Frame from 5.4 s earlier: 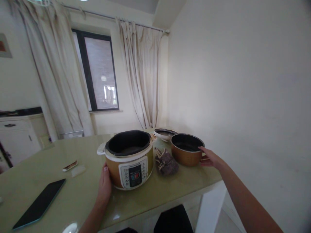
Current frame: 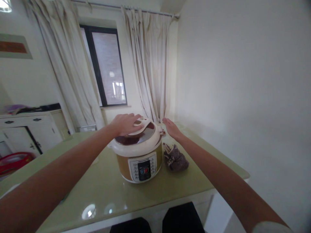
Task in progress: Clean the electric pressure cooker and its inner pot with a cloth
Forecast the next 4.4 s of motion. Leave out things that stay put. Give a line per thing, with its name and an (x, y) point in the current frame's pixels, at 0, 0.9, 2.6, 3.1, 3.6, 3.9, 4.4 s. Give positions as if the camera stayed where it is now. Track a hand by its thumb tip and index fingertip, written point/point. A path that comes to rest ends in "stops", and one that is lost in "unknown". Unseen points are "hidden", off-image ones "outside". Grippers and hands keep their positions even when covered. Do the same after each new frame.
left hand: (142, 126)/(139, 120) (147, 124)/(138, 123) (116, 133)/(121, 138) (115, 135)/(120, 140) unknown
right hand: (163, 118)/(159, 121) (157, 124)/(156, 126) (140, 119)/(141, 115) (127, 128)/(135, 123) (126, 126)/(135, 124) (126, 128)/(133, 126) (134, 118)/(142, 119)

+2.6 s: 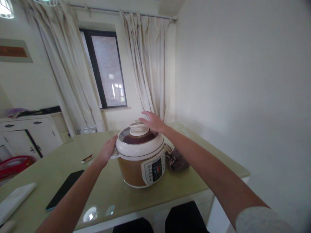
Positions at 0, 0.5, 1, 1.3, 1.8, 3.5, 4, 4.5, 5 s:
gold and white pressure cooker body: (142, 166) (142, 166) (141, 165) (141, 165) (141, 166) (156, 157) (159, 154) stops
gray-purple cloth: (177, 161) (177, 161) (177, 161) (177, 161) (177, 161) (177, 176) (175, 184) stops
right hand: (141, 120)/(143, 116) (129, 129)/(137, 124) (128, 128)/(137, 125) (129, 129)/(135, 127) (136, 119)/(143, 120) (173, 174)/(179, 168) (172, 179)/(177, 173) (168, 179)/(176, 174) (173, 179)/(176, 175)

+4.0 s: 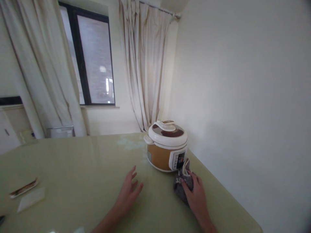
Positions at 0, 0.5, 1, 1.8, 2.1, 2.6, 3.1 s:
gray-purple cloth: (184, 183) (182, 182) (182, 182) (183, 189) (183, 191) stops
left hand: (142, 181)/(136, 166) (141, 188)/(136, 195) (144, 203)/(140, 212) (126, 206)/(137, 191) (74, 201)/(68, 192) (106, 172)/(107, 169) (150, 135)/(152, 142)
right hand: (184, 177)/(186, 171) (180, 178)/(185, 172) (186, 177)/(186, 173) (185, 180)/(185, 175) (184, 182)/(184, 177) stops

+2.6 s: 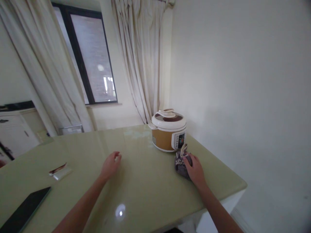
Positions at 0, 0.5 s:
left hand: (119, 155)/(120, 154) (153, 123)/(155, 129)

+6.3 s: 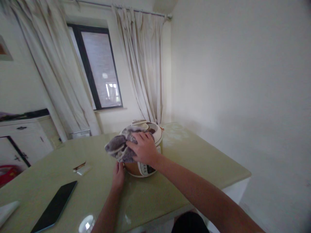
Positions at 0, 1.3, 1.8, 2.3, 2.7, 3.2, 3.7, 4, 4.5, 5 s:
gold and white pressure cooker body: (141, 166) (146, 160) (140, 162) (147, 165) (146, 162) (146, 162) (149, 160) (147, 163) (145, 160) (146, 160)
gray-purple cloth: (124, 144) (141, 132) (171, 146) (161, 143) (138, 128) (147, 134) (169, 127) (158, 137) (125, 129) (127, 145)
left hand: (123, 158)/(124, 155) (140, 139)/(136, 132) (173, 161)/(172, 155) (160, 154)/(163, 150) (135, 131)/(131, 127) (146, 142)/(142, 136) (166, 129)/(167, 120) (150, 141)/(153, 132) (121, 129)/(120, 128) (130, 156)/(123, 152)
right hand: (128, 153)/(128, 144) (163, 129)/(163, 136) (165, 147)/(160, 145) (165, 150)/(164, 150) (167, 154)/(163, 153) (171, 147)/(168, 144) (165, 132)/(163, 131) (164, 131)/(162, 131) (165, 128)/(161, 129) (165, 128)/(162, 129)

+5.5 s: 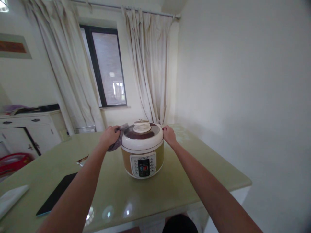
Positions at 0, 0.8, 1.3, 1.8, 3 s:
gray-purple cloth: (118, 137) (116, 144) (119, 142) (122, 156) (154, 148)
left hand: (119, 130)/(122, 128) (117, 138)/(117, 136) (119, 141)/(120, 142) (120, 150)/(121, 149) (156, 157)/(160, 155)

